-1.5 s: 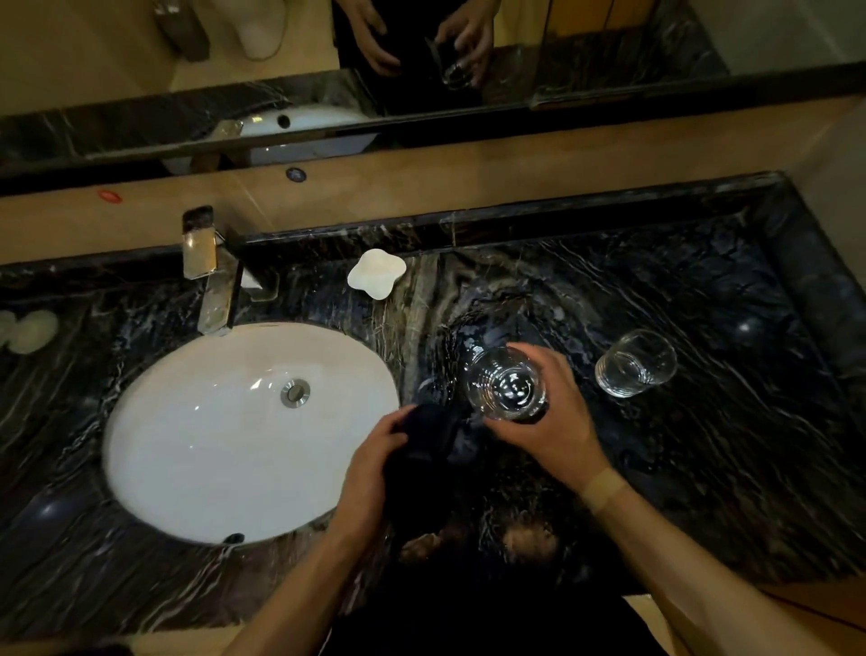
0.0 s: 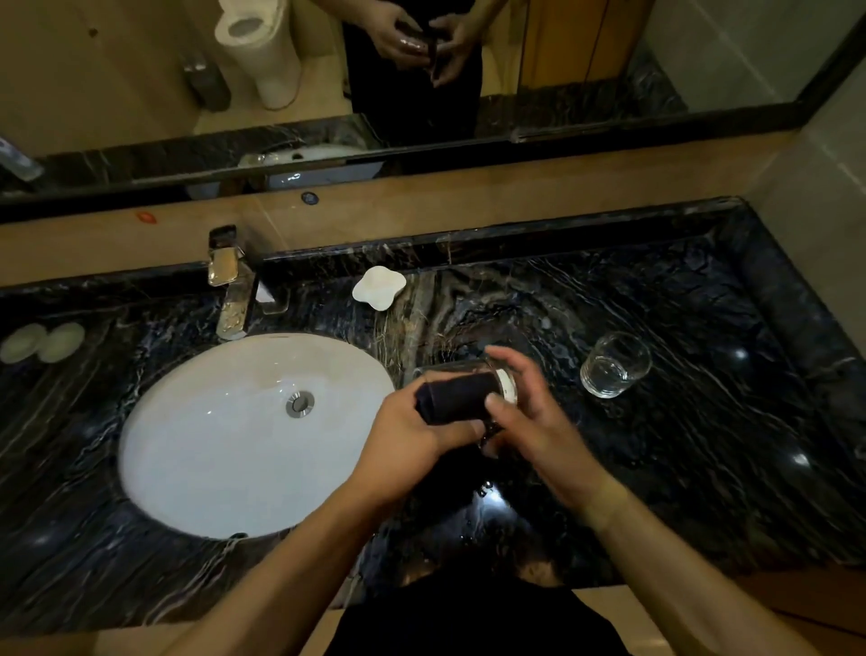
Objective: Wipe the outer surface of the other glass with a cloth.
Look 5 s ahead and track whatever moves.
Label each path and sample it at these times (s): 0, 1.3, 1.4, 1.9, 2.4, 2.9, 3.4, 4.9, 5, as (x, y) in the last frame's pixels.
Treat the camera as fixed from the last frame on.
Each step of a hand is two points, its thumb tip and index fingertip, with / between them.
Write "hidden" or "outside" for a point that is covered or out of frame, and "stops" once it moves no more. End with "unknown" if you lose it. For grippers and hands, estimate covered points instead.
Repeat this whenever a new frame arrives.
clear drinking glass: (471, 392) (479, 402) (493, 416) (475, 395) (495, 430) (491, 397) (484, 406) (496, 431) (488, 415)
dark navy cloth: (453, 400) (479, 425) (475, 436) (470, 398) (480, 435) (493, 417) (474, 426) (479, 454) (476, 432)
left hand: (482, 430)/(476, 382) (492, 452)/(507, 400) (473, 458)/(512, 429) (499, 417)/(502, 382) (471, 462)/(511, 443) (494, 438)/(516, 388) (476, 446)/(506, 399) (468, 468)/(514, 431) (489, 455)/(508, 408)
right hand: (486, 398)/(485, 351) (487, 364)/(472, 380) (477, 372)/(465, 402) (493, 364)/(476, 360) (470, 385)/(473, 413) (500, 360)/(481, 370) (483, 365)/(457, 382) (482, 384)/(459, 412) (485, 378)/(458, 394)

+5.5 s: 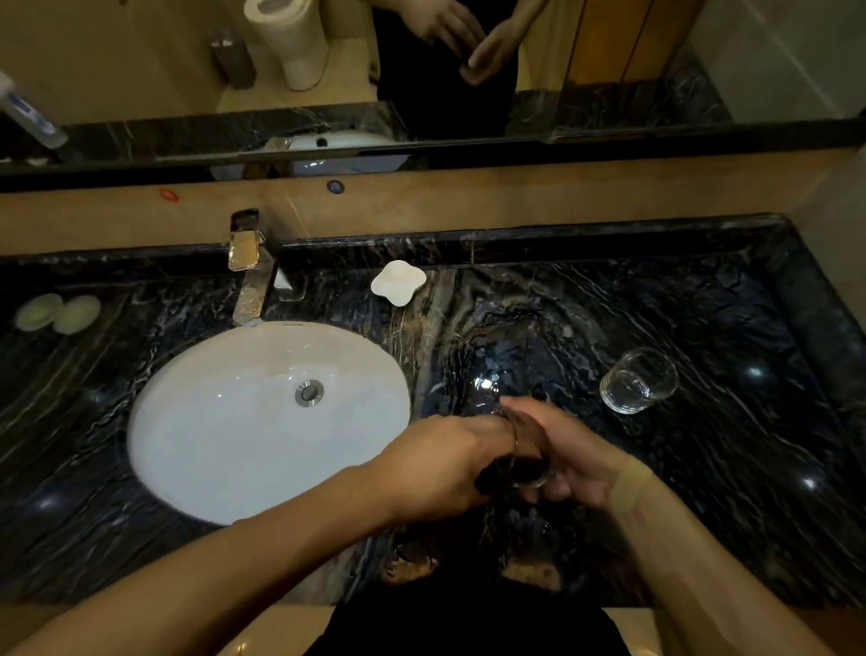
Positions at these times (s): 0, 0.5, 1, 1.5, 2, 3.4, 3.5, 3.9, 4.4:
clear drinking glass: (517, 449) (495, 407) (523, 453) (538, 381) (506, 394) (518, 392) (520, 387) (514, 385) (522, 386)
dark navy cloth: (503, 472) (492, 423) (498, 434) (495, 376) (462, 375) (476, 363) (480, 368) (465, 374) (476, 363)
left hand: (506, 478)/(545, 443) (507, 459)/(511, 423) (469, 444)/(496, 451) (514, 391)/(497, 343) (467, 372)/(467, 339) (490, 377)/(487, 328) (495, 380)/(494, 334) (475, 381)/(477, 334) (493, 379)/(494, 332)
right hand: (496, 397)/(491, 447) (472, 451)/(475, 364) (532, 512)/(483, 428) (524, 340)/(508, 352) (516, 344)/(494, 357) (496, 342)/(489, 354) (508, 337)/(495, 353) (552, 334)/(479, 358) (492, 347)/(498, 348)

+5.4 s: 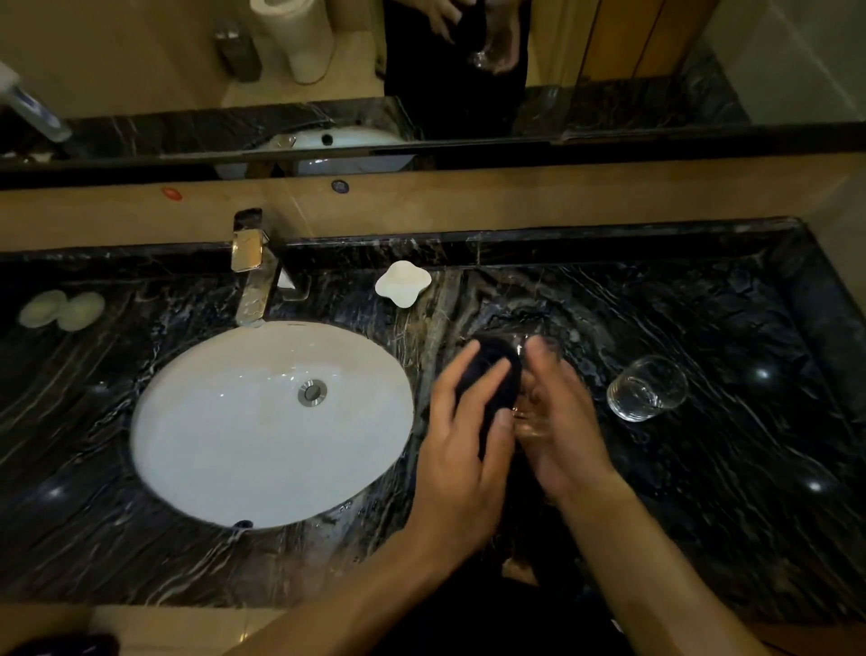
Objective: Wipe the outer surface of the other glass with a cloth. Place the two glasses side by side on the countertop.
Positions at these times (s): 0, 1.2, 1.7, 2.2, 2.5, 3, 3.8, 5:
clear drinking glass: (532, 383) (513, 387) (527, 386) (503, 398) (514, 396) (518, 371) (494, 393) (591, 449)
dark navy cloth: (491, 379) (468, 382) (486, 371) (475, 391) (473, 372) (474, 426) (450, 414) (466, 312)
left hand: (504, 405)/(506, 358) (462, 383)/(464, 345) (489, 389)/(492, 343) (459, 356)/(485, 346) (445, 346)/(465, 324) (451, 393)/(465, 369) (443, 384)/(489, 377) (472, 324)/(484, 305)
right hand: (529, 337)/(505, 352) (557, 338)/(489, 347) (525, 338)/(503, 343) (509, 355)/(489, 339) (493, 382)/(497, 342) (484, 385)/(536, 335) (447, 426)/(504, 347) (547, 470)/(602, 422)

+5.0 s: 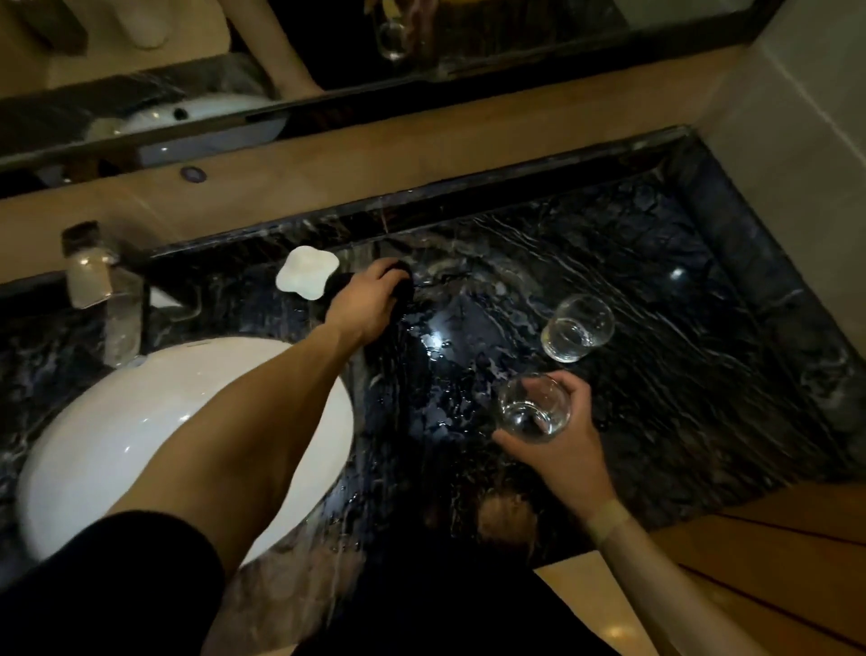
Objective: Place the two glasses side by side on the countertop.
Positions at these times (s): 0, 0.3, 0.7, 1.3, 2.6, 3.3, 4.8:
clear drinking glass: (533, 407) (565, 416) (629, 433) (614, 454) outside outside outside
clear drinking glass: (576, 329) (576, 329) (582, 325) (526, 364) outside outside outside
dark navy cloth: (386, 287) (361, 299) (361, 292) (361, 292) (361, 292) hidden hidden
left hand: (391, 301)/(401, 277) (439, 319)/(430, 290) (592, 372)/(569, 290) (546, 407)/(512, 339) outside outside outside
right hand: (495, 439)/(538, 378) (522, 439)/(574, 385) (577, 454)/(640, 408) (564, 481)/(621, 420) outside outside outside

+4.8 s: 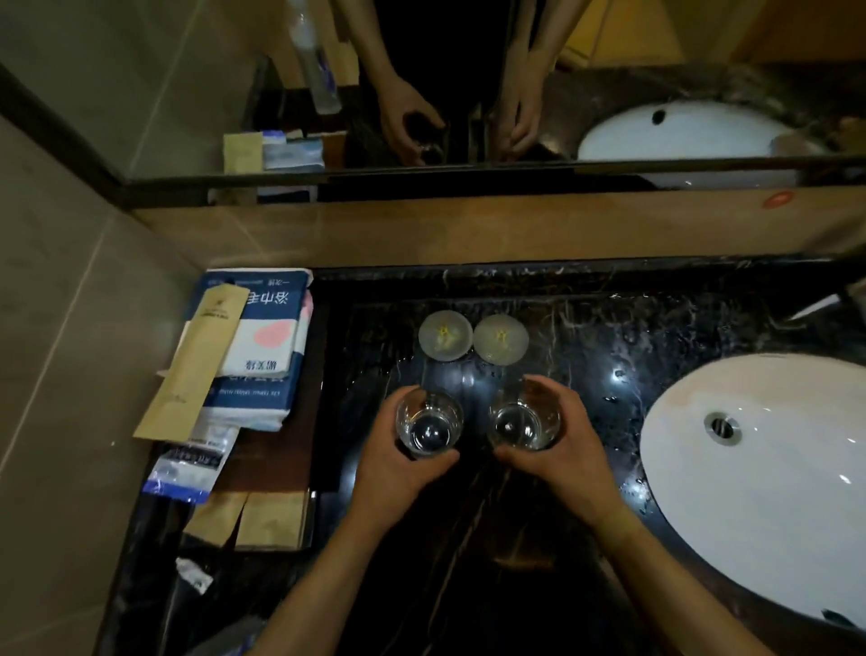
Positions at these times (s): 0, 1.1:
clear drinking glass: (524, 417) (508, 323)
clear drinking glass: (429, 422) (444, 316)
left hand: (458, 458)/(424, 387) (466, 346)/(440, 293)
right hand: (492, 453)/(521, 377) (484, 352)/(514, 300)

